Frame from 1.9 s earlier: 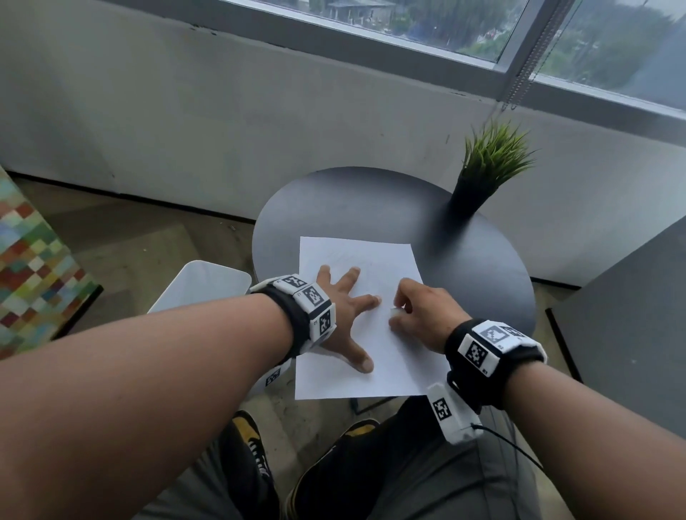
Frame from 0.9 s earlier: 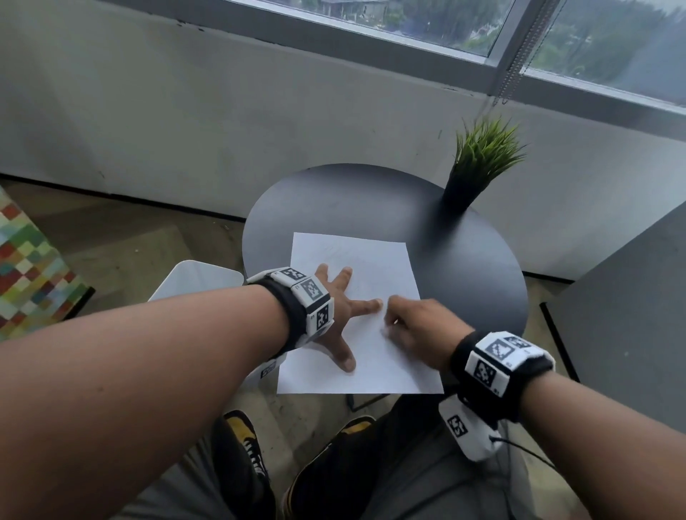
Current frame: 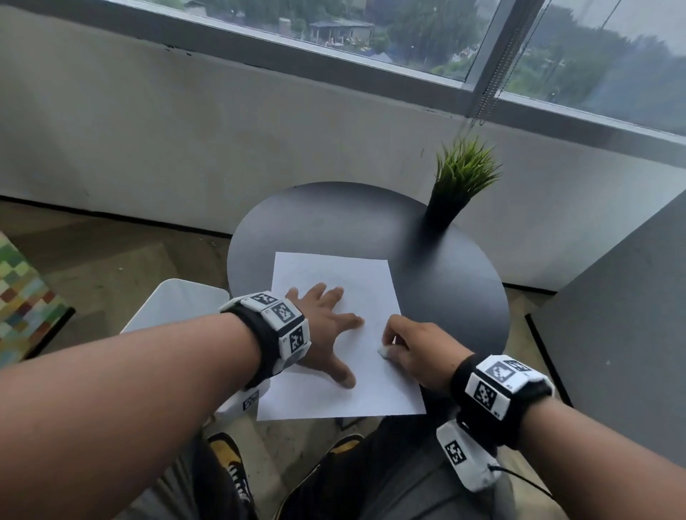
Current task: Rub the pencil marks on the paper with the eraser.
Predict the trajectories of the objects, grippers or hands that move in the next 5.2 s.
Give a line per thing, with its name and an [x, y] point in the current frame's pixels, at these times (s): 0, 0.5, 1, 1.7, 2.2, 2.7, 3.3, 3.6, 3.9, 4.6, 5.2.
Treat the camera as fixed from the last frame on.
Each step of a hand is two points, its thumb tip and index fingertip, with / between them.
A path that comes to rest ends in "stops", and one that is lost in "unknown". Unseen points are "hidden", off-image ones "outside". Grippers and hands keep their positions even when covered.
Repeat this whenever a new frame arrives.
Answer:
white sheet of paper: [336, 328] [336, 328] [336, 340] stops
small white eraser: [384, 352] [364, 352] [360, 349] [355, 336] [353, 327] [344, 348] [360, 334] [368, 327] [370, 334] [376, 337] [374, 346]
left hand: [354, 384]/[363, 316] [351, 395]/[363, 309] [341, 386]/[354, 307] [339, 388]/[356, 308] [341, 387]/[347, 300] [341, 388]/[356, 307] stops
right hand: [382, 346]/[388, 343] [366, 349]/[366, 342] [361, 347]/[363, 343] [344, 350]/[340, 346] [357, 322]/[358, 320] [346, 351]/[344, 348] [344, 369]/[342, 364] [367, 325]/[369, 322] [370, 331]/[375, 324] [378, 334]/[385, 332] [375, 342]/[378, 339]

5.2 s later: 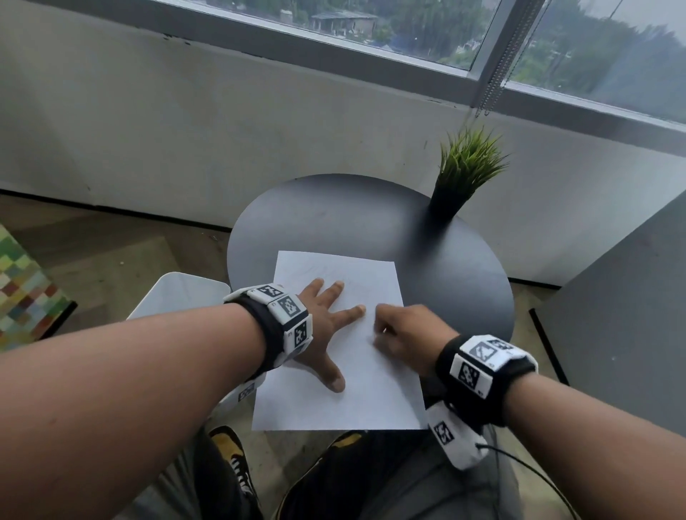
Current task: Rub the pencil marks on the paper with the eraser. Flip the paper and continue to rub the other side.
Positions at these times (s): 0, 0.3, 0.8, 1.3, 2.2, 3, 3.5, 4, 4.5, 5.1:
white sheet of paper: [338, 333] [338, 333] [337, 335] [328, 335] [348, 218] [317, 321] [326, 332] stops
small white eraser: [376, 340] [357, 353] [403, 325] [413, 325] [433, 325] [425, 314] [338, 307] [330, 329] [337, 327] [345, 323]
left hand: [340, 386]/[363, 302] [340, 386]/[361, 302] [295, 337]/[283, 282] [273, 324]/[260, 329] [287, 230]/[283, 236] [259, 298]/[242, 262] [312, 363]/[319, 287] [308, 374]/[325, 288] [317, 372]/[336, 291] [313, 374]/[335, 292]
right hand: [377, 336]/[380, 333] [359, 349]/[366, 346] [405, 324]/[403, 316] [401, 330]/[410, 298] [412, 245]/[415, 254] [423, 313]/[435, 316] [338, 307]/[342, 304] [336, 326]/[328, 325] [341, 327]/[336, 330] [350, 322]/[347, 325]

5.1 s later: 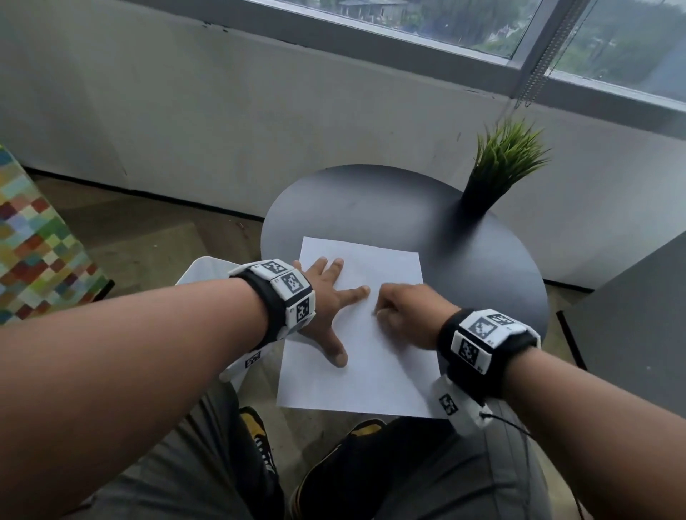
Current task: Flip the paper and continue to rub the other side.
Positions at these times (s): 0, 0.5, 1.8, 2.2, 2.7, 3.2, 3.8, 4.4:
small white eraser: [376, 314] [385, 309] hidden hidden [398, 321] hidden hidden hidden
left hand: [343, 361]/[366, 282] [361, 361]/[367, 284] [359, 363]/[383, 292] [358, 364]/[384, 292] [357, 364]/[383, 293] [354, 363]/[383, 290] [360, 364]/[387, 292] [360, 366]/[394, 297]
right hand: [382, 313]/[379, 315] [390, 309]/[388, 307] [396, 323]/[393, 325] [369, 350]/[365, 355] [405, 323]/[405, 324] [377, 366]/[380, 363] [395, 336]/[396, 332] [395, 343]/[396, 342]

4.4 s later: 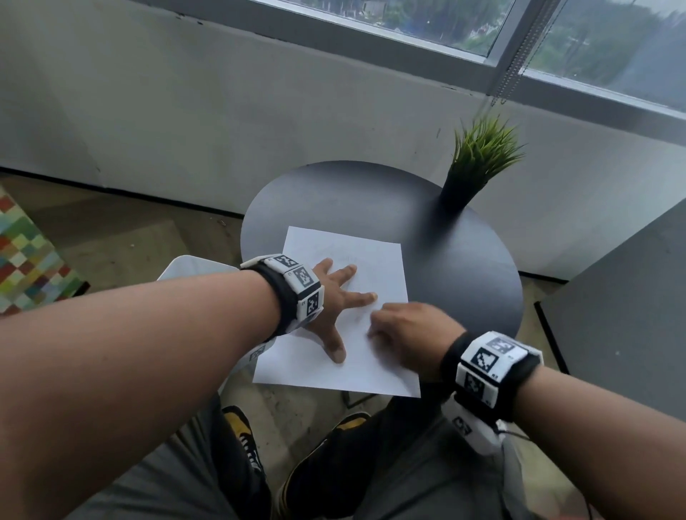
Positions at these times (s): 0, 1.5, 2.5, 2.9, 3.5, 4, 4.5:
white sheet of paper: [342, 307] [347, 288] [367, 289] [369, 290] [368, 295] stops
left hand: [342, 361]/[374, 292] [355, 360]/[382, 292] [336, 355]/[343, 279] [331, 356]/[342, 280] [328, 358]/[340, 278] [323, 358]/[340, 278] [322, 357]/[340, 277]
right hand: [376, 337]/[377, 336] [371, 374]/[370, 368] [372, 331]/[378, 328] [344, 365]/[351, 358] [355, 313]/[357, 309] [355, 300]/[358, 297] [344, 311]/[339, 307]

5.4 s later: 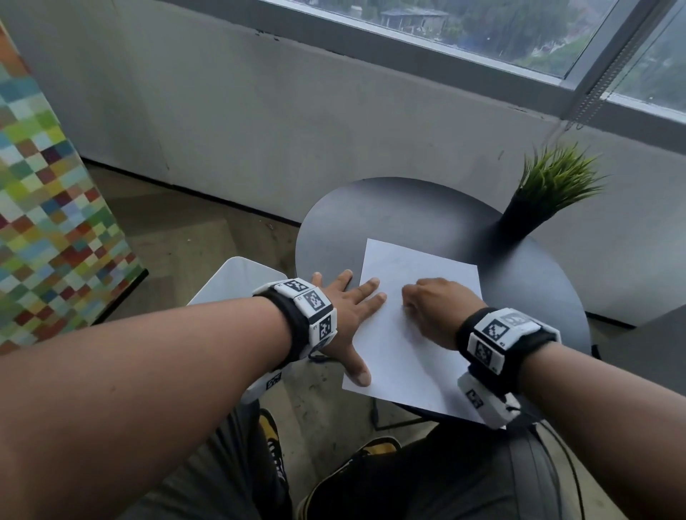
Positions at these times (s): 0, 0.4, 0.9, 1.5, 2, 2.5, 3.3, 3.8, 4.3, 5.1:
white sheet of paper: [419, 327] [420, 326] [425, 332] [424, 333] [424, 332] [425, 336] [420, 365] stops
small white eraser: hidden [413, 302] hidden hidden hidden [445, 313] [410, 320] [395, 342] [389, 325] [425, 320]
left hand: [368, 379]/[384, 291] [374, 368]/[383, 288] [371, 367]/[379, 286] [371, 366]/[379, 285] [371, 365]/[380, 285] [380, 352]/[374, 296] [394, 374]/[401, 294] [393, 375]/[402, 295] [394, 375]/[403, 295] [399, 376]/[411, 300]
right hand: [412, 308]/[411, 308] [419, 301]/[422, 306] [395, 312]/[399, 311] [390, 307]/[385, 309] [370, 340]/[361, 336] [446, 312]/[451, 308] [412, 316]/[418, 314] [404, 339]/[403, 337] [395, 327]/[395, 324] [429, 318]/[433, 317]

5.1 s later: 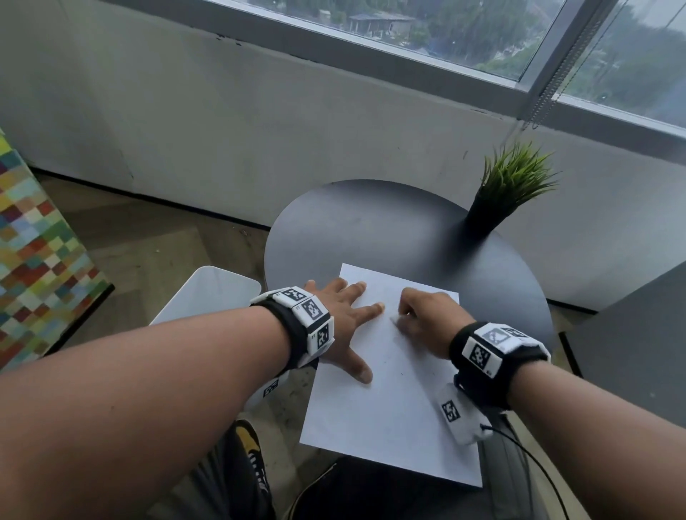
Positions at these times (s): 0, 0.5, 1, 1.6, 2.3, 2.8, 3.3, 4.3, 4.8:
small white eraser: [396, 319] [365, 346] [384, 341] [394, 342] [403, 329] [380, 355] [394, 333] [399, 340] [396, 342]
left hand: [372, 377]/[382, 301] [370, 378]/[381, 302] [370, 380]/[383, 302] [369, 384]/[388, 307] [381, 384]/[386, 312] [368, 390]/[389, 308] [369, 389]/[387, 308] [371, 389]/[399, 317] [370, 392]/[400, 317]
right hand: [398, 317]/[403, 316] [371, 344]/[370, 341] [385, 337]/[386, 336] [396, 337]/[400, 336] [406, 325]/[413, 323] [388, 362]/[387, 360] [400, 328]/[402, 327] [402, 339]/[404, 336] [399, 344]/[403, 341]

